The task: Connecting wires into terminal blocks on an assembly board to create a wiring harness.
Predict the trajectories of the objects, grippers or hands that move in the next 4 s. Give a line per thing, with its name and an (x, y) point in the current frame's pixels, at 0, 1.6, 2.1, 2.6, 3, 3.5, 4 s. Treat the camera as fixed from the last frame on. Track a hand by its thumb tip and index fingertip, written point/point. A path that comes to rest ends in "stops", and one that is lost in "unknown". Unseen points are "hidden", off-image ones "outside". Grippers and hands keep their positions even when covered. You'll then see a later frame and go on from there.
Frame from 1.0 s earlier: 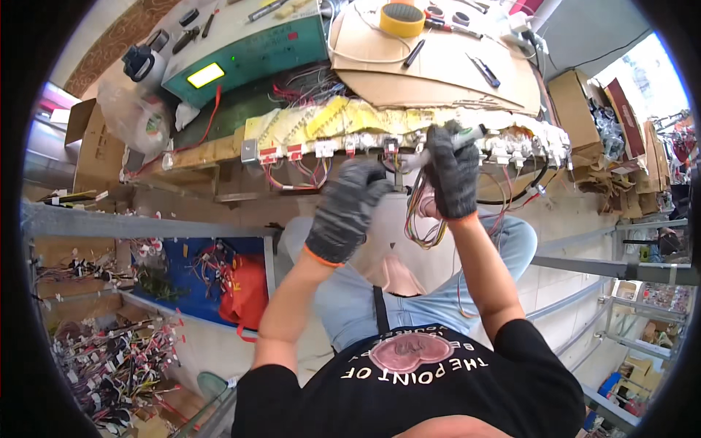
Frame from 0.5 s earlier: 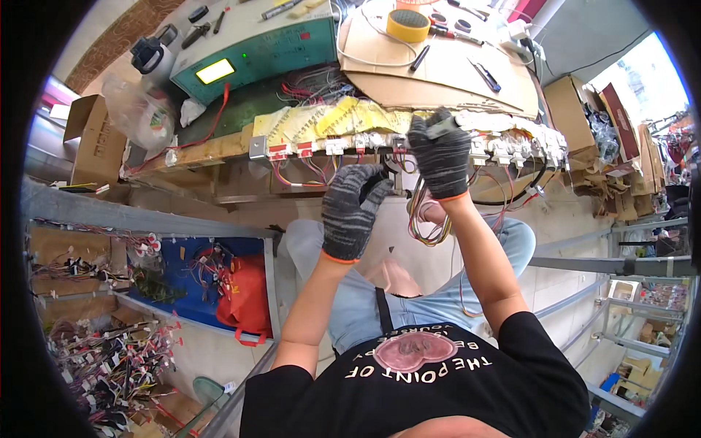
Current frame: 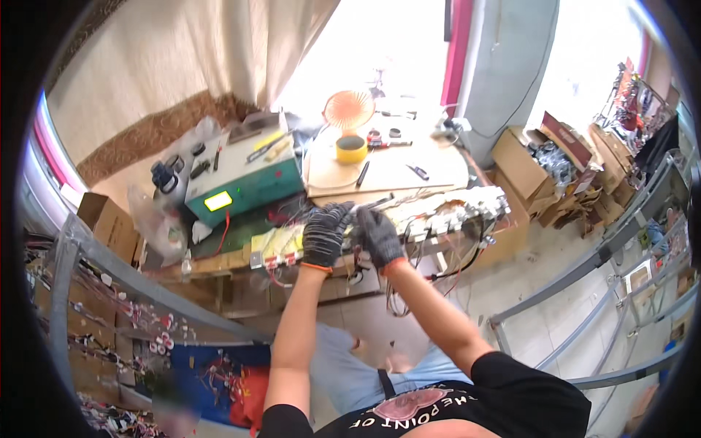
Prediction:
white marker with black cap: (372, 205) (359, 189) stops
multicolored wiring harness: (399, 283) (439, 304) (451, 345) (453, 396) (436, 381) (550, 357) hidden
left hand: (353, 213)/(352, 204) (373, 330)/(369, 315) (419, 417)/(414, 415) (425, 411)/(422, 399) (396, 385)/(387, 380) (570, 382)/(581, 368) unknown
right hand: (362, 218)/(363, 222) (495, 151)/(496, 148) (434, 276)/(430, 267) (510, 254)/(510, 251) (498, 226)/(504, 220) (503, 355)/(498, 345) unknown

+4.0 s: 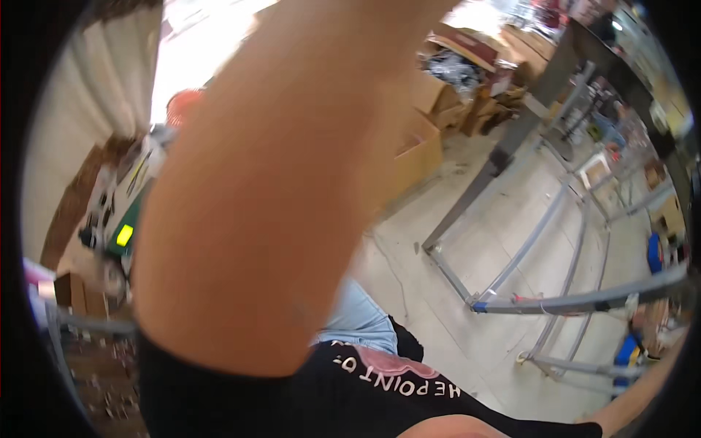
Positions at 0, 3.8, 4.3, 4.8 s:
multicolored wiring harness: hidden (343, 178) (334, 87) (338, 335)
left hand: outside (305, 246)/(302, 239) (150, 367)/(152, 343) (275, 407)/(275, 405)
right hand: (640, 371)/(645, 375) (419, 122)/(412, 114) (493, 134)/(486, 125) (418, 270)/(417, 260)

